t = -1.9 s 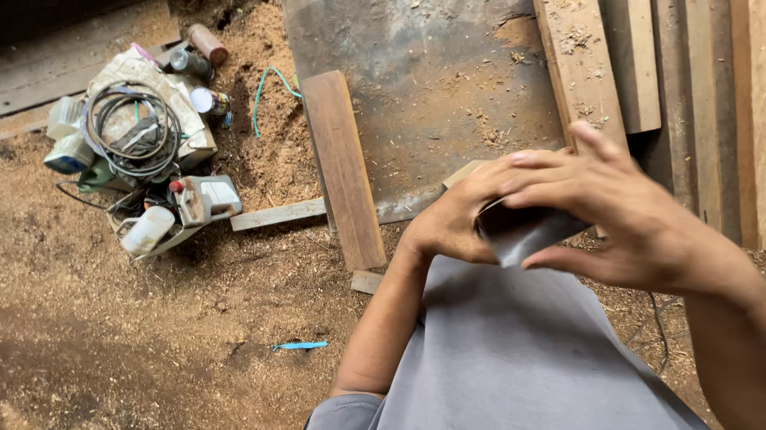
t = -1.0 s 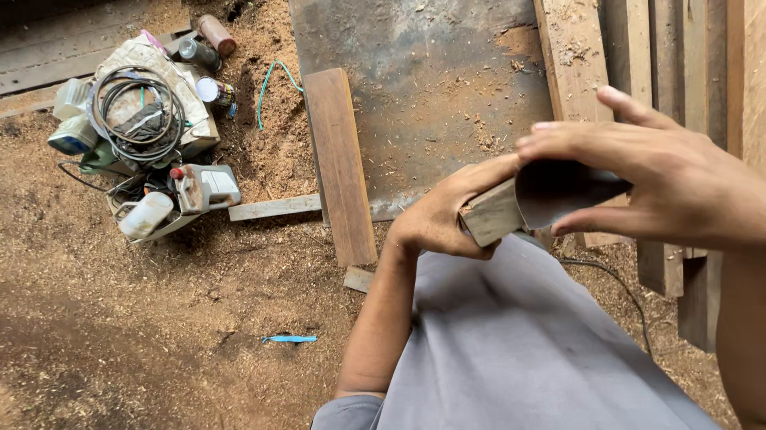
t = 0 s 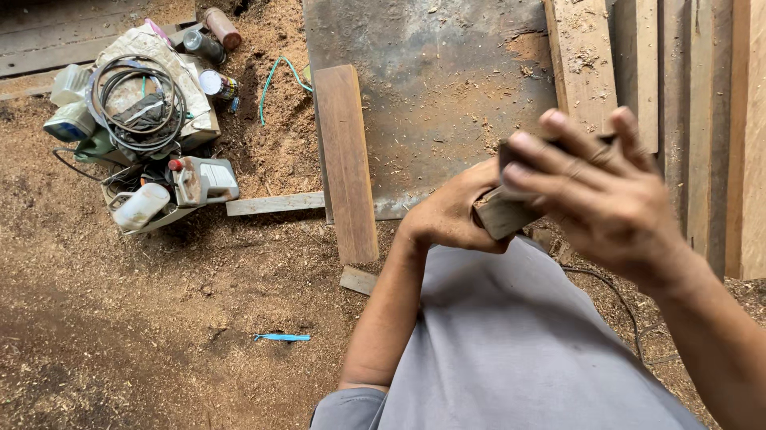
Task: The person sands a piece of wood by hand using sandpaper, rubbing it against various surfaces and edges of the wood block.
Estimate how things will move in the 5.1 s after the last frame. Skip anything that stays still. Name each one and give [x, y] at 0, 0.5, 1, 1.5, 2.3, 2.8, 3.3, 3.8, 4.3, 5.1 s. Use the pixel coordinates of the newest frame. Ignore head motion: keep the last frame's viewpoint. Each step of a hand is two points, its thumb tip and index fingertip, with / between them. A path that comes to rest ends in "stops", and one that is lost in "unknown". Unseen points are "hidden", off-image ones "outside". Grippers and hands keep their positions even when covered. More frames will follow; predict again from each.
pale wood block: [505, 213] [533, 182] [512, 216] [536, 162] [498, 212] [476, 212] [504, 215] [484, 211] [504, 219] [494, 209]
dark sandpaper sheet: [527, 161] [499, 224] [522, 179] [519, 199] [552, 182] [517, 203] [560, 190] [523, 202] [558, 202] [550, 206]
left hand: [508, 246]/[540, 175] [513, 244]/[544, 148] [529, 238]/[545, 144] [517, 248]/[549, 160] [500, 243]/[541, 176] [503, 241]/[537, 178] [497, 245]/[540, 184] [503, 243]/[539, 190] [499, 247]/[545, 174] [531, 229]/[522, 169]
right hand: [526, 191]/[507, 171] [500, 248]/[481, 231] [527, 186]/[513, 167] [530, 237]/[507, 217] [556, 240]/[554, 196] [520, 237]/[495, 187] [551, 220]/[529, 162] [524, 239]/[503, 178] [550, 244]/[522, 184] [537, 246]/[519, 169]

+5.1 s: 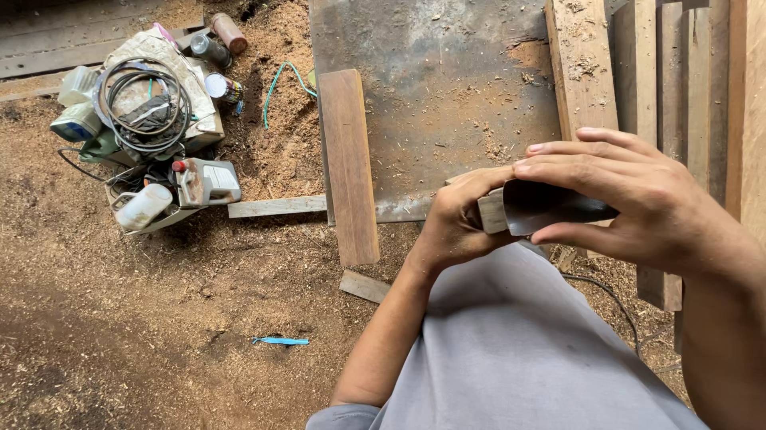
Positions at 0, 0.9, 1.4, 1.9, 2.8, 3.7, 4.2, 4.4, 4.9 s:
pale wood block: [494, 210] [503, 195] [494, 203] [487, 203] hidden [515, 197] [496, 199] [506, 199] [507, 198]
dark sandpaper sheet: [551, 205] [570, 210] [568, 209] [542, 203] [505, 217] [583, 203] [548, 212] [572, 212] [573, 208]
right hand: [537, 246]/[520, 169] [552, 249]/[553, 172] [554, 251]/[539, 170] [537, 249]/[523, 157] [502, 260]/[484, 180] [561, 248]/[564, 159] [537, 236]/[533, 198] [558, 237]/[552, 190] [556, 228]/[551, 199]

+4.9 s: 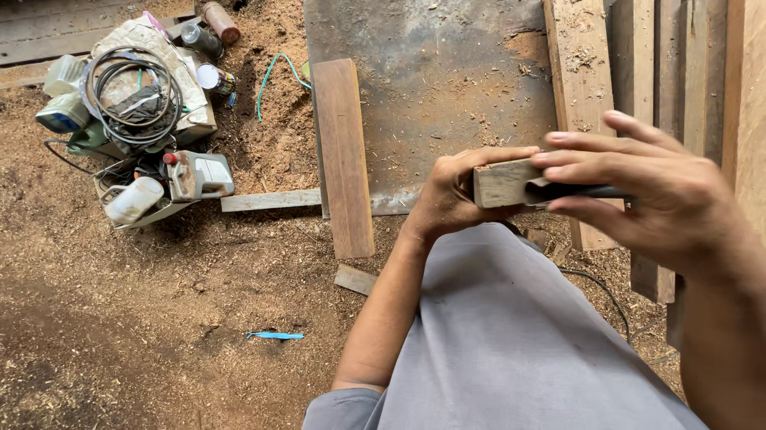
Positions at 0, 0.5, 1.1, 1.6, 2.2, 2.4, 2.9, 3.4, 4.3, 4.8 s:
pale wood block: [505, 184] [488, 186] [509, 184] [491, 183] [484, 196] [493, 190] [482, 199] [514, 186] [511, 192] [497, 198]
dark sandpaper sheet: [572, 191] [521, 203] [566, 191] [530, 194] [504, 193] [522, 189] [500, 190] [557, 170] [549, 173] [508, 184]
left hand: [526, 211]/[526, 152] [529, 209]/[522, 155] [527, 210]/[526, 152] [532, 207]/[511, 129] [534, 209]/[522, 159] [532, 207]/[523, 155] [531, 207]/[521, 163] [539, 209]/[528, 152] [532, 212]/[522, 156] [535, 207]/[521, 164]
right hand: [555, 212]/[550, 182] [523, 221]/[518, 192] [564, 210]/[556, 183] [528, 213]/[517, 188] [515, 217]/[496, 184] [525, 210]/[509, 181] [514, 209]/[495, 176] [560, 182]/[548, 163] [541, 187]/[526, 158] [514, 208]/[486, 162]

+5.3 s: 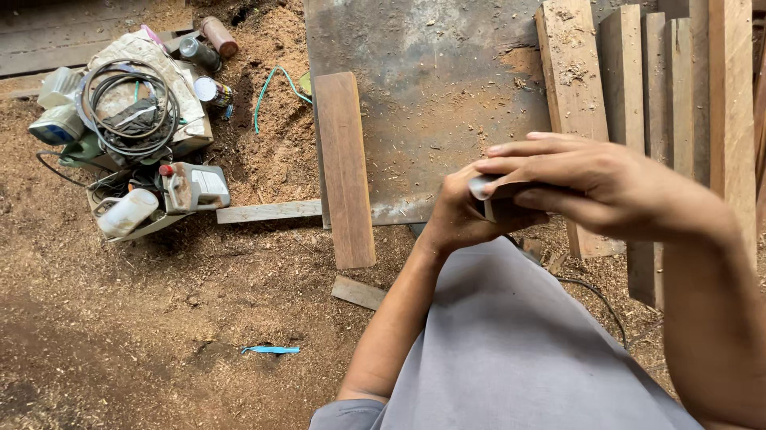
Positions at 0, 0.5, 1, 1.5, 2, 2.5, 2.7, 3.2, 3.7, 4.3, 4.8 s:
pale wood block: [500, 209] [541, 187] [539, 187] [534, 186] [567, 190] [566, 192] [563, 179] [558, 191] [557, 174] [557, 179] [553, 203]
dark sandpaper sheet: [500, 188] [587, 163] [590, 172] [569, 164] [589, 140] [586, 143] [555, 200] [573, 143] [550, 196] [554, 216] [571, 159]
left hand: [539, 220]/[529, 177] [549, 212]/[536, 151] [562, 197]/[533, 155] [560, 193]/[533, 151] [584, 209]/[560, 138] [559, 171]/[565, 141] [547, 170]/[558, 147] [547, 164]/[557, 146] [540, 163]/[552, 140] [538, 162]/[550, 136] [543, 166]/[555, 141]
right hand: [529, 205]/[494, 179] [599, 182]/[571, 151] [599, 190]/[566, 143] [582, 179]/[554, 137] [599, 155]/[572, 130] [576, 169]/[585, 151] [546, 239]/[552, 214] [566, 172]/[577, 146] [539, 229]/[544, 206] [557, 215]/[566, 199] [565, 194]/[568, 171]

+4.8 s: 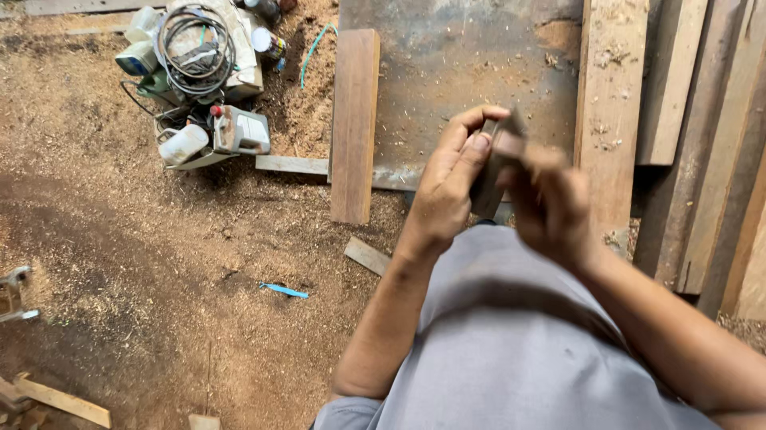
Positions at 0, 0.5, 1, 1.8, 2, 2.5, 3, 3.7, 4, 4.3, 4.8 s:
pale wood block: [488, 182] [506, 185] [500, 185] [505, 159] [509, 167] [450, 150] [418, 168] [425, 172] [428, 174] [448, 172] [438, 172]
dark sandpaper sheet: [509, 137] [528, 121] [513, 128] [543, 159] [529, 146] [495, 123] [436, 149] [430, 171] [455, 176] [488, 170] [409, 184]
left hand: [479, 141]/[501, 118] [497, 148]/[512, 128] [480, 144]/[487, 125] [514, 156]/[502, 115] [500, 154]/[498, 136] [479, 159]/[448, 103] [466, 180]/[447, 129] [464, 189]/[455, 159] [464, 190]/[458, 145] [461, 196]/[457, 147] [456, 198]/[453, 161]
right hand: [503, 174]/[500, 148] [522, 164]/[524, 139] [517, 162]/[513, 141] [536, 171]/[542, 125] [526, 162]/[523, 120] [487, 160]/[483, 133] [438, 192]/[432, 157] [433, 211]/[431, 124] [450, 216]/[448, 126] [471, 211]/[470, 116] [419, 221]/[419, 135]

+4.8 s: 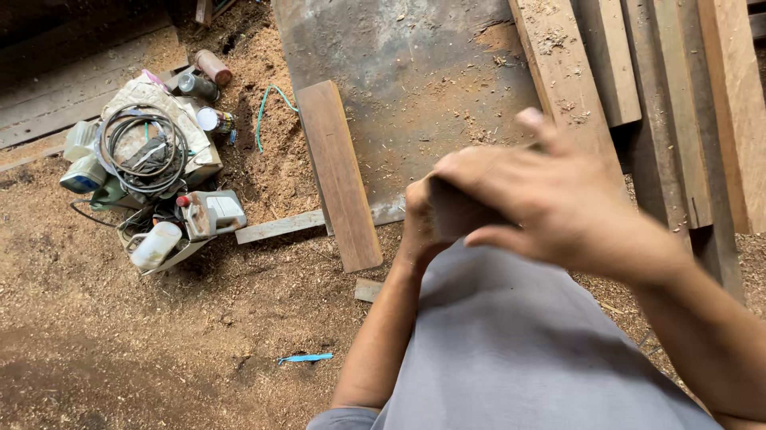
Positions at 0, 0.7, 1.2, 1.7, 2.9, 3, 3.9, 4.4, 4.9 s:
pale wood block: [468, 188] [453, 191] [456, 197] [488, 190] [505, 174] [502, 173] [500, 166] [491, 146] [489, 148]
dark sandpaper sheet: [461, 209] [491, 196] [500, 194] [550, 172] [565, 162] [550, 160] [585, 156] [537, 146] [536, 153]
left hand: [494, 207]/[481, 173] [502, 200]/[488, 157] [498, 211]/[486, 171] [505, 212]/[491, 164] [510, 206]/[497, 149] [510, 203]/[498, 149] [513, 190]/[490, 137] [504, 175]/[476, 125] [502, 177]/[478, 128]
right hand: [480, 242]/[459, 161] [508, 231]/[476, 152] [511, 231]/[479, 150] [538, 214]/[507, 125] [561, 209]/[555, 123] [546, 206]/[538, 126] [579, 186]/[632, 136] [520, 176]/[556, 114] [534, 167]/[541, 143]

